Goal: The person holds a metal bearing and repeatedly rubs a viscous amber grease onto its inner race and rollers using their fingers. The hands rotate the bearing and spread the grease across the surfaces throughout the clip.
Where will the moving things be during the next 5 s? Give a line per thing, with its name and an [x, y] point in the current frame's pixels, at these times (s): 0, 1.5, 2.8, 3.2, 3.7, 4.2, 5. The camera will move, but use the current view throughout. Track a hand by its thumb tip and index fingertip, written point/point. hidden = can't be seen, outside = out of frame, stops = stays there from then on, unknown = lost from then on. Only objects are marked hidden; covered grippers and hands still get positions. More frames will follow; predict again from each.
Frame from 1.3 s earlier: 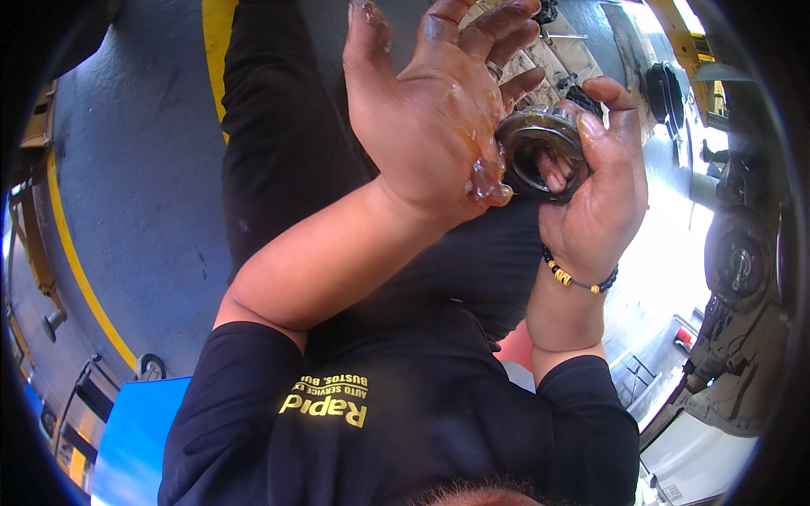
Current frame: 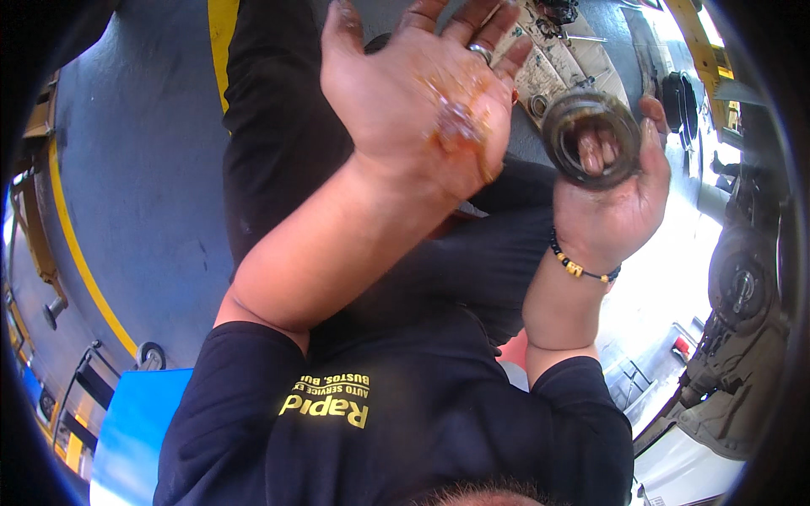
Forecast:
metal tapered roller bearing: [591, 140] [590, 162] [577, 205] [565, 172] [575, 194] [554, 225] [596, 230]
left hand: outside outside [370, 9]/outside [374, 11]/[493, 8] [379, 18]/[507, 14] [406, 18]/[530, 28] [421, 42]/[536, 36]
right hand: [657, 143]/[646, 96] [659, 167]/[645, 134] [614, 259]/[666, 219] [582, 212]/[633, 179] [597, 243]/[655, 220] [593, 294]/[618, 229] [593, 316]/[652, 276]

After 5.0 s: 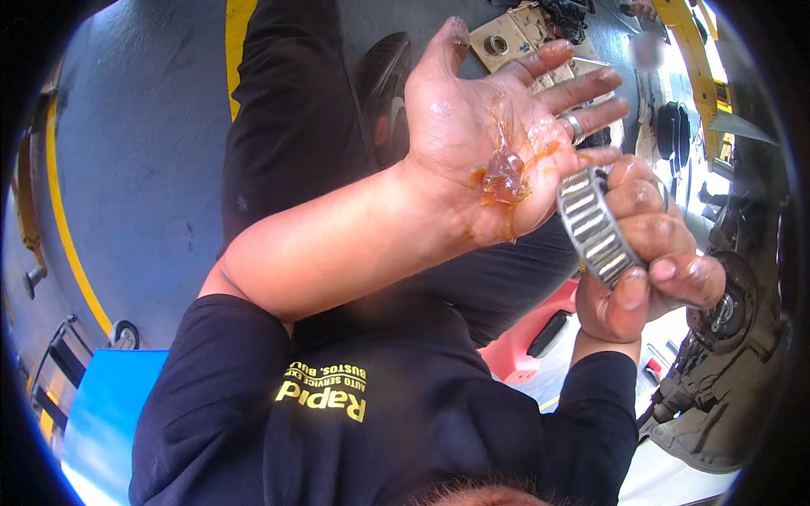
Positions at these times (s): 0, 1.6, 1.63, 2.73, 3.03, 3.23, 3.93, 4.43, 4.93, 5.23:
metal tapered roller bearing: [597, 228] [575, 155] [574, 153] [586, 176] [559, 176] [558, 175] [562, 177] [560, 168] hidden hidden
left hand: [445, 43]/[555, 53] outside outside outside [391, 1]/[471, 5] [394, 3]/[466, 9] [577, 22]/[572, 2] [694, 267]/[726, 204] [707, 359]/[753, 335] [705, 367]/[747, 348]
right hand: [593, 304]/[645, 274] [643, 156]/[634, 132] [636, 154]/[630, 131] [627, 177]/[630, 168] [603, 174]/[608, 164] [598, 173]/[604, 162] [597, 181]/[601, 177] [576, 168]/[581, 166] [577, 174]/[580, 171] [570, 169]/[575, 165]

